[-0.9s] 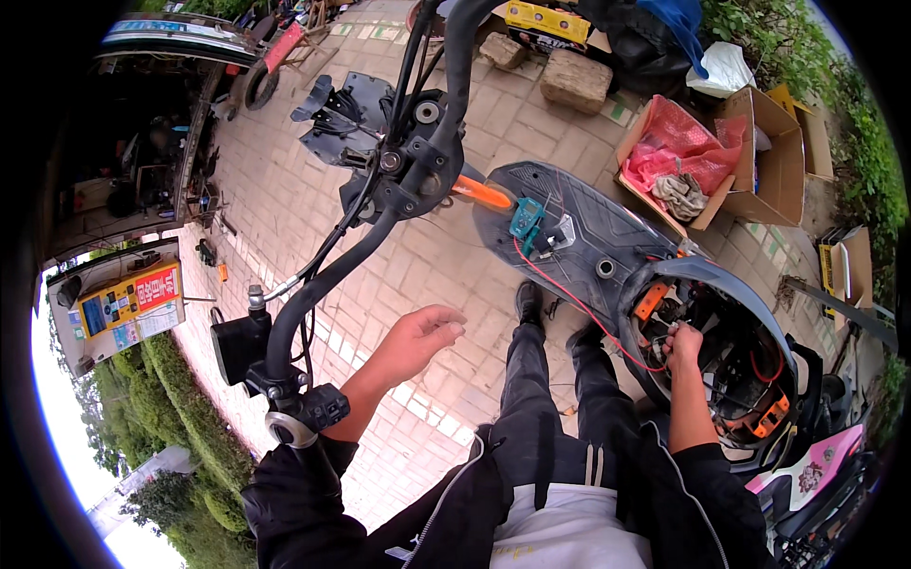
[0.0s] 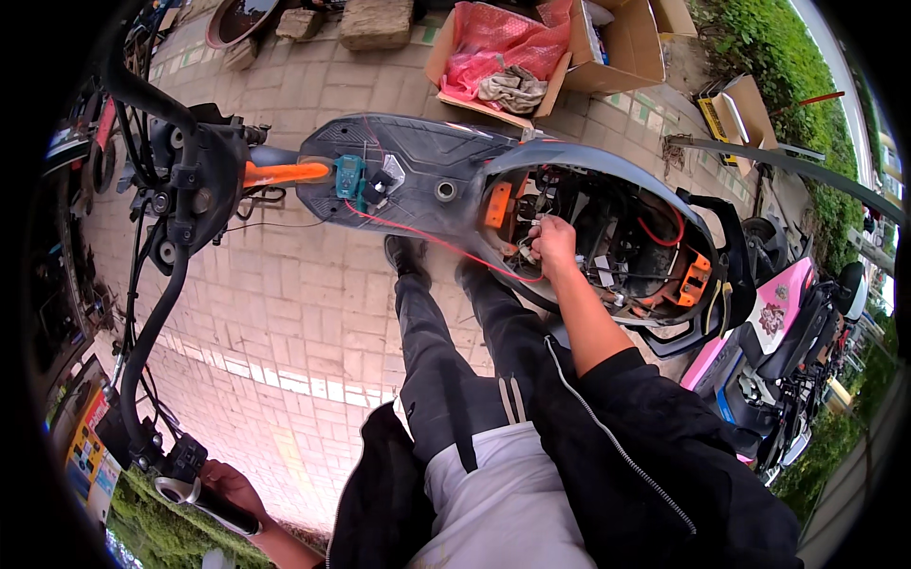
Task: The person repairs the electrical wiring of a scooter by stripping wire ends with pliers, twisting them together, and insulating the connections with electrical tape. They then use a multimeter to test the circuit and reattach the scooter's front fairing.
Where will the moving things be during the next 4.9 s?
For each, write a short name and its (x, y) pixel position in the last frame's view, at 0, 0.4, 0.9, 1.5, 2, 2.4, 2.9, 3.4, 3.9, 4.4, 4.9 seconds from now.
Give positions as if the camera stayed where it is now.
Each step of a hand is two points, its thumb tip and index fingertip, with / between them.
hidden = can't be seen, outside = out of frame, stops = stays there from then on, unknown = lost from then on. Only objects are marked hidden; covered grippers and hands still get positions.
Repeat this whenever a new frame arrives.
red multimeter test probe with lead: (539, 245) (541, 239) (542, 240) (552, 241) (548, 242) (554, 240) (560, 243) (560, 238) (559, 235) (553, 235) (550, 238)
left hand: (184, 484)/(175, 464) (182, 475)/(176, 466) (231, 425)/(220, 406) (357, 222)/(352, 194) (354, 224)/(348, 194) unknown
right hand: (543, 219)/(534, 217) (546, 218)/(538, 218) (547, 216)/(539, 216) (553, 221)/(544, 220) (552, 222)/(545, 219) (557, 215)/(547, 219) (559, 220)/(559, 217) (564, 215)/(556, 216) (560, 216)/(555, 212) (553, 216)/(546, 213) (550, 217)/(543, 214)

